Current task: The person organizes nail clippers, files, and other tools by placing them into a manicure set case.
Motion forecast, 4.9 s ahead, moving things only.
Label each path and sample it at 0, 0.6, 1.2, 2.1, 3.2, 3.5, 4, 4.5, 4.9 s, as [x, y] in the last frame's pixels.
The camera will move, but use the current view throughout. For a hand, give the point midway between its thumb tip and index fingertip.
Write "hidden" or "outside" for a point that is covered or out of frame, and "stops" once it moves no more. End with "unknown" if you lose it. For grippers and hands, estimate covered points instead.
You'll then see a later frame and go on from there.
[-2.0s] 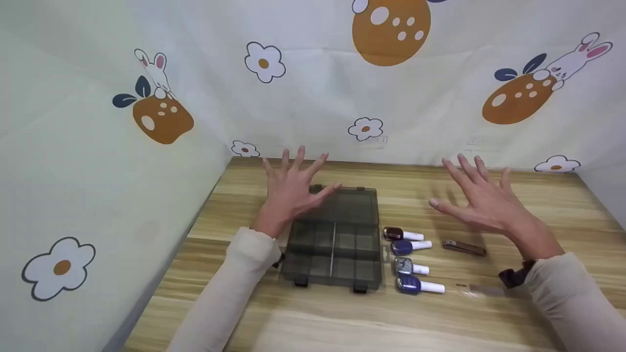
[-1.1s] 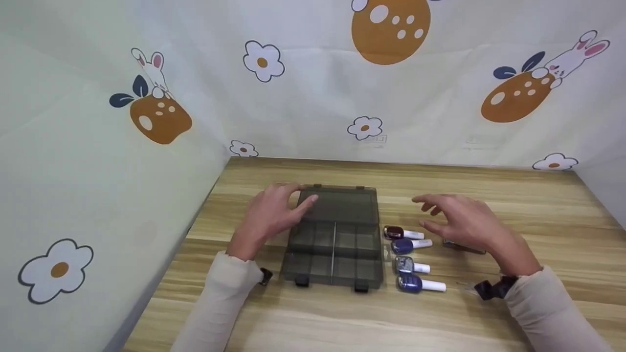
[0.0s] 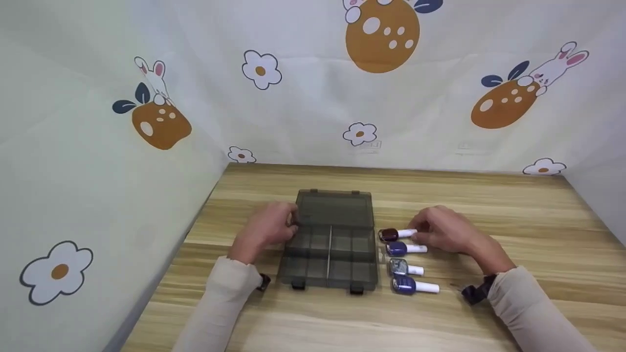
dark red nail polish bottle: [396, 235] [379, 211] [358, 238] [349, 240] stops
indigo nail polish bottle: [405, 249] [405, 249] [405, 249] [405, 249] [403, 244] [399, 229] [381, 236] [370, 240] [366, 243]
right hand: [407, 239] [388, 215] [367, 238] [379, 237] [410, 252] [403, 238] [382, 243] [372, 247] [371, 243]

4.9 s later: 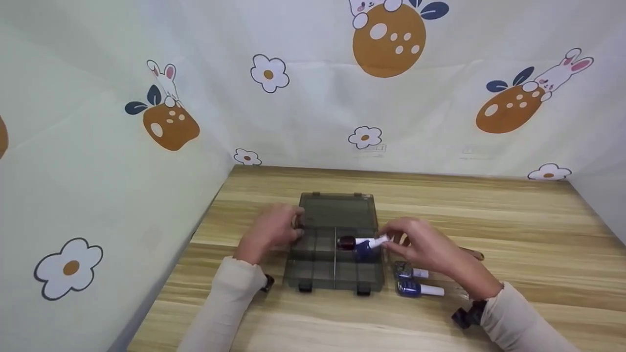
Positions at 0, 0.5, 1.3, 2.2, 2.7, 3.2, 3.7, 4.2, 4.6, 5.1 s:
indigo nail polish bottle: [371, 245] [370, 245] [356, 253] stops
metal nail clippers: [471, 254] [471, 254] [471, 254] [471, 254] [471, 254] [459, 251] [452, 246] [429, 229] [402, 229] [375, 226]
right hand: [376, 245] [381, 246] [372, 251] [404, 236] [436, 244] [450, 256] [442, 252] [418, 237] [391, 235] [365, 232]

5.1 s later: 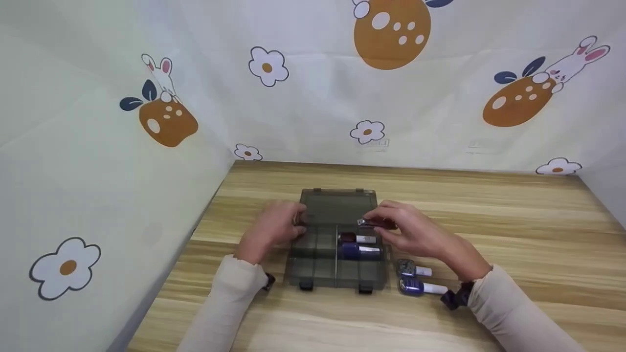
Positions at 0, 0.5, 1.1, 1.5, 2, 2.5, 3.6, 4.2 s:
metal nail clippers: [377, 224] [357, 226] [344, 229] [329, 229] [320, 234] [314, 240] stops
right hand: [367, 229] [350, 230] [337, 231] [324, 231] [316, 235] [316, 237] [351, 236] [390, 244]

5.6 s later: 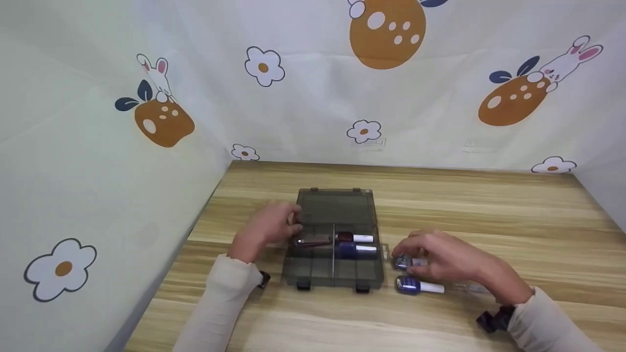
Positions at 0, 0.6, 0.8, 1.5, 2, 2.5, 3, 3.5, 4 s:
silver glitter nail polish bottle: [409, 262] [409, 260] [410, 258] [403, 244] [371, 250] [355, 259] [349, 273] stops
right hand: [395, 267] [395, 265] [396, 262] [389, 246] [359, 255] [340, 262] [345, 259] [368, 251] [389, 261]

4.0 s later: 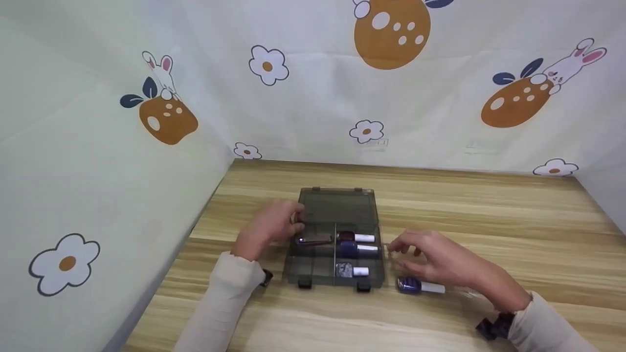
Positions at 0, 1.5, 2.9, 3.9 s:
blue nail polish bottle: [420, 286] [415, 274] [359, 259] [357, 260]
right hand: [391, 261] [400, 280] [345, 263] [358, 250]

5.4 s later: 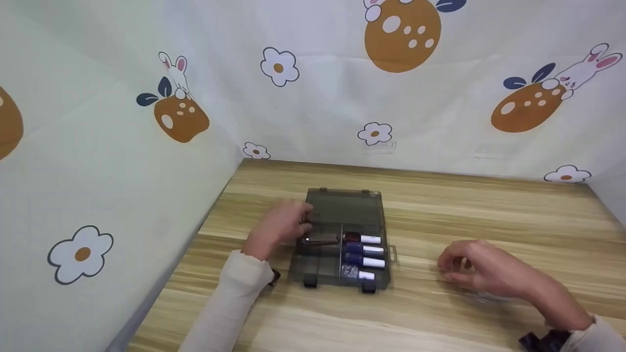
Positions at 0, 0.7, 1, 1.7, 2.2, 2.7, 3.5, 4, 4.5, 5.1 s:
clear glass nail file: [485, 295] [485, 295] [478, 293] [474, 289] [456, 277] [428, 268] [375, 251] [348, 252] [326, 253] [321, 262]
right hand: [438, 276] [460, 290] [475, 299] [470, 293] [448, 281] [421, 271] [370, 253] [344, 255] [321, 255] [315, 255]

